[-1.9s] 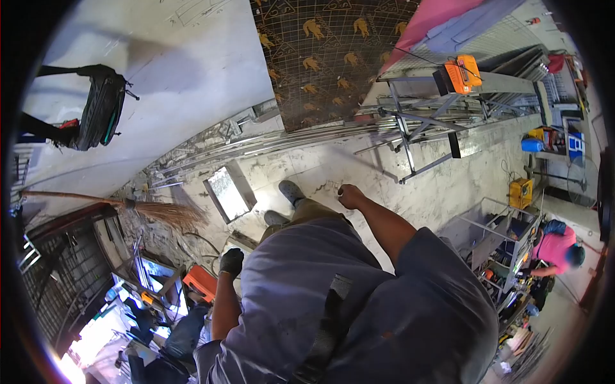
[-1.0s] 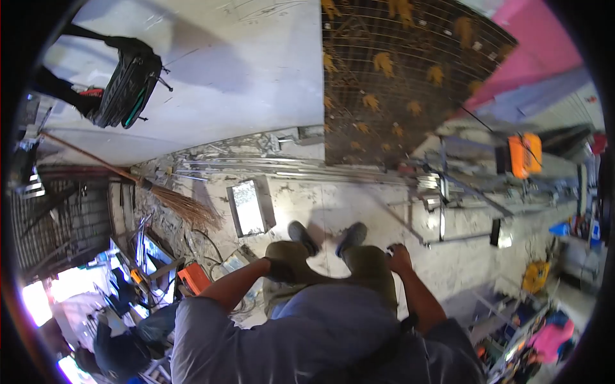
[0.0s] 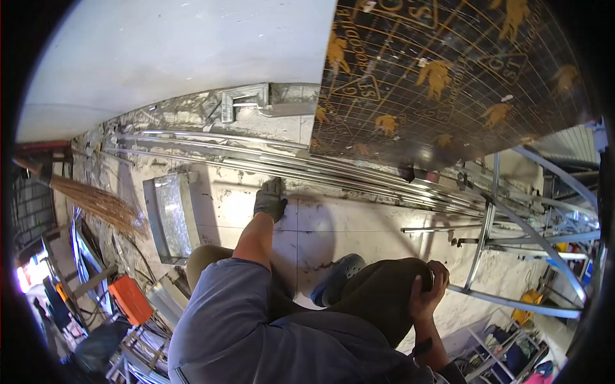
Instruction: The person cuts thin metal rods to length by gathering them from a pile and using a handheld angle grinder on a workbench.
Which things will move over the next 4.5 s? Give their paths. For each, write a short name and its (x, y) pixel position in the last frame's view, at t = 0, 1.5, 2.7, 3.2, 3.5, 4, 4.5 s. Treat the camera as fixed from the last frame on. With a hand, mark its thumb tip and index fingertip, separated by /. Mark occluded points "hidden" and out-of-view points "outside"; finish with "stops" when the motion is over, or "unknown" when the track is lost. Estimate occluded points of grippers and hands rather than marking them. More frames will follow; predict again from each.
left hand: (285, 199)/(278, 175) (294, 176)/(293, 174) (266, 206)/(263, 202) (378, 219)/(370, 201) (355, 173)/(353, 164) (144, 154)/(146, 156) (136, 164)/(138, 164)
right hand: (419, 278)/(430, 264) (435, 246)/(434, 245) (434, 212)/(436, 205) (285, 177)/(284, 165) (267, 178)/(268, 156) (401, 204)/(406, 207) (359, 213)/(369, 217)

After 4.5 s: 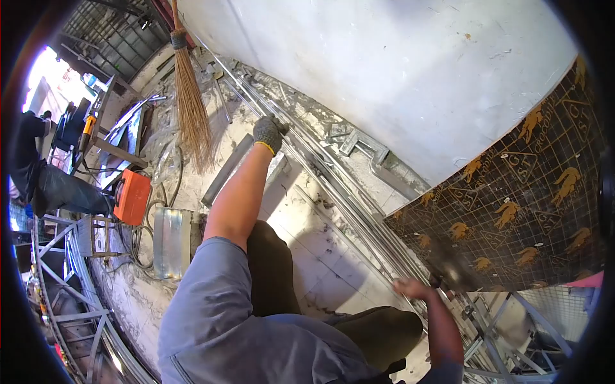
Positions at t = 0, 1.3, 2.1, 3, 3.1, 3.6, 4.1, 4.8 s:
long thin metal rod: (356, 217) (399, 287) (371, 270) outside outside outside hidden hidden
left hand: (275, 117)/(277, 118) (287, 143)/(292, 149) (275, 148)/(285, 159) (186, 262)/(197, 215) (179, 326)/(187, 276) outside unknown
right hand: (396, 284)/(398, 292) (397, 288)/(398, 290) (375, 283)/(374, 278) outside outside outside unknown

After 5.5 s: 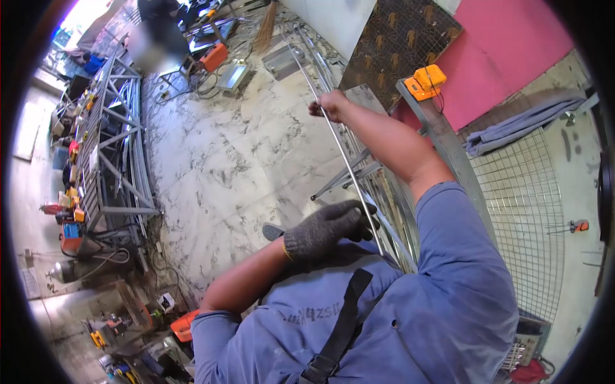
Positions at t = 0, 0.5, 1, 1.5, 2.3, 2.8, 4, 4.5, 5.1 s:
long thin metal rod: (336, 136) (292, 146) (269, 147) (263, 193) (246, 307) (272, 329) (260, 219) (230, 214) (167, 206)
left hand: (360, 211)/(369, 212) (296, 205)/(312, 206) (239, 208)/(281, 219) (209, 272)/(194, 249) (244, 343)/(246, 341) (273, 369)/(276, 372) (294, 378)/(295, 377) (274, 356)/(274, 354) (225, 304)/(227, 303)
right hand: (315, 99)/(310, 101) (282, 98)/(279, 95) (267, 99)/(264, 98) (254, 135)/(249, 139) (231, 232)/(235, 235) (241, 220)/(248, 217) (257, 258)/(262, 263) (236, 261)/(242, 253) (199, 263)/(208, 258)

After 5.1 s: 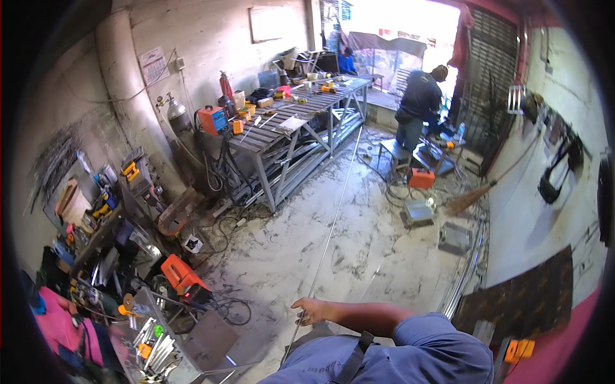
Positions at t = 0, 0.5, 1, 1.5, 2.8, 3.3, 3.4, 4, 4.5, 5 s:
long thin metal rod: (325, 252) (328, 212) (343, 162) (348, 132) (324, 121) (327, 120) (328, 109) (341, 103) (341, 99) (328, 100)
left hand: (271, 349)/(270, 348) (296, 267)/(296, 269) (326, 210)/(325, 213) (337, 160)/(337, 163) (308, 107)/(307, 109) (321, 97)/(321, 99) (324, 94)/(323, 95) (324, 96)/(323, 97) (318, 96)/(318, 97) (320, 90)/(319, 90)
right hand: (291, 306)/(296, 310) (308, 222)/(312, 227) (337, 148)/(338, 152) (345, 116)/(346, 120) (340, 88)/(340, 90) (340, 91)/(339, 94) (337, 90)/(335, 95) (337, 92)/(336, 92) (337, 93)/(336, 93) (328, 91)/(330, 87)

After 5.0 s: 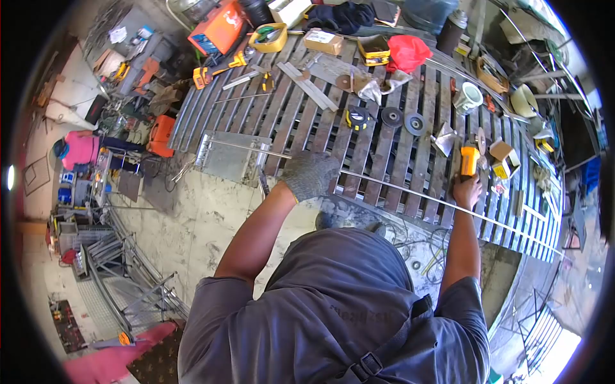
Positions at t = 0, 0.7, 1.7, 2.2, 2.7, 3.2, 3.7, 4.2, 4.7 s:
long thin metal rod: (404, 189) (426, 182) (428, 195) (400, 195) (400, 195) (409, 193) (416, 193) (421, 195) (440, 203)
orange angle grinder: (469, 161) (454, 214) (474, 165) stops
short thin metal rod: (243, 97) (243, 97) (243, 97) (243, 97) (243, 101) (240, 111) (304, 155) (322, 166) (328, 172)
left hand: (329, 174)/(329, 171) (364, 162)/(364, 161) (361, 170)/(359, 163) (257, 100)/(256, 97) (249, 105)/(250, 95) (248, 111)/(251, 109) (314, 159)/(323, 155) (339, 174)/(349, 166) (284, 103)/(280, 97)
right hand: (458, 176)/(478, 176) (456, 236)/(466, 226) (471, 189)/(483, 181) (462, 189)/(480, 173) (423, 197)/(430, 186) (426, 198)/(427, 189) (432, 197)/(429, 192) (434, 197)/(429, 193) (437, 205)/(438, 195)

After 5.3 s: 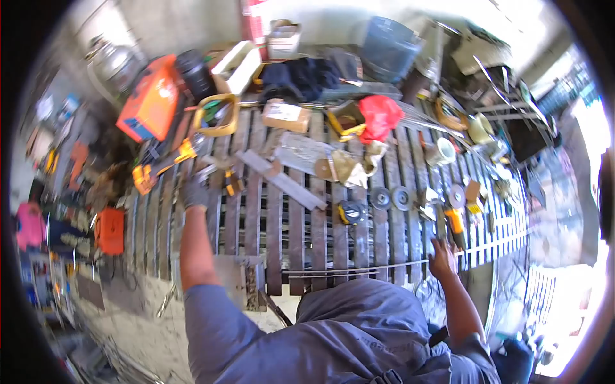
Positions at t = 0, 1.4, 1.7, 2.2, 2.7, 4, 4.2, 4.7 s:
short flat metal bar: hidden hidden hidden (294, 295) (273, 276) stops
silver locking pliers: (166, 301) (166, 301) (166, 301) (166, 301) (166, 301) (170, 295) (171, 295) (150, 309)
left hand: (207, 184)/(200, 177) (376, 301)/(372, 299) (351, 315)/(352, 311) (270, 304)/(265, 299) (258, 330)/(251, 324) (169, 309)/(162, 303) (168, 309)/(165, 305) (142, 311)/(140, 305)
right hand: (431, 256)/(433, 240) (384, 304)/(384, 298) (359, 324)/(362, 320) (305, 316)/(310, 316) (276, 299)/(281, 301) (285, 327)/(289, 318) (284, 328)/(286, 318) (280, 329)/(285, 322)

